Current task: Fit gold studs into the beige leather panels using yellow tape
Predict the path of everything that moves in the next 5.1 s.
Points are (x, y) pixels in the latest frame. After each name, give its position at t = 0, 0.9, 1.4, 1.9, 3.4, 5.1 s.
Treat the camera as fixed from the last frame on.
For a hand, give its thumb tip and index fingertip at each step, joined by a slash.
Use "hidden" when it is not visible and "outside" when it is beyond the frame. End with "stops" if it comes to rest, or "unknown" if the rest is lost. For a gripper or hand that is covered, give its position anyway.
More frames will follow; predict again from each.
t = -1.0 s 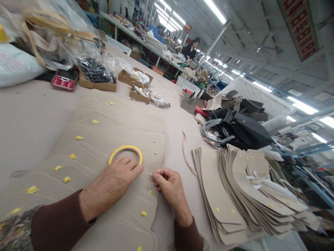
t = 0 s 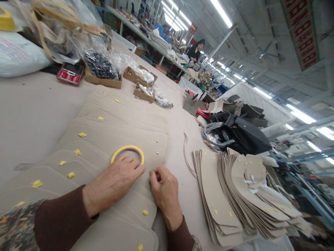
yellow tape roll: (128, 159) (141, 163) (138, 158) (133, 157) (133, 143) (139, 158)
left hand: (133, 173)/(137, 178) (152, 172)/(150, 179) (147, 169)/(149, 178) (139, 170)/(141, 176) (139, 151)/(141, 149) (144, 171)/(144, 167)
right hand: (154, 174)/(151, 178) (161, 176)/(153, 178) (156, 164)/(156, 169) (158, 160)/(155, 163) (154, 141)/(155, 142) unknown

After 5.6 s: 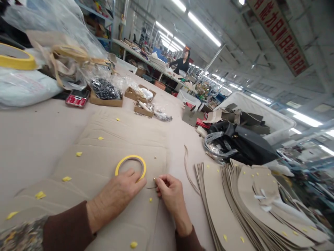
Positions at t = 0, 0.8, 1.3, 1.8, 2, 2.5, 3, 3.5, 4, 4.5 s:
yellow tape roll: (130, 170) (131, 171) (130, 175) (127, 176) (127, 177) (128, 182) (135, 184) (135, 180) (134, 177) (132, 178)
beige leather panel: (118, 160) (118, 160) (118, 160) (115, 167) (115, 168) (118, 170) stops
left hand: (135, 184)/(138, 190) (135, 187)/(140, 191) (133, 187)/(138, 192) (134, 191)/(134, 197) (135, 193)/(133, 199) (136, 198)/(134, 205) (143, 193)/(155, 185) (142, 192)/(144, 198) (142, 191)/(141, 200) (138, 192)/(141, 200)
right hand: (156, 179)/(155, 184) (155, 178)/(153, 182) (158, 180)/(153, 183) (157, 186)/(154, 189) (163, 178)/(159, 176) (159, 194)/(161, 181) (154, 196)/(149, 192) (153, 199)/(144, 202) (150, 191)/(149, 194) (156, 184)/(156, 189)

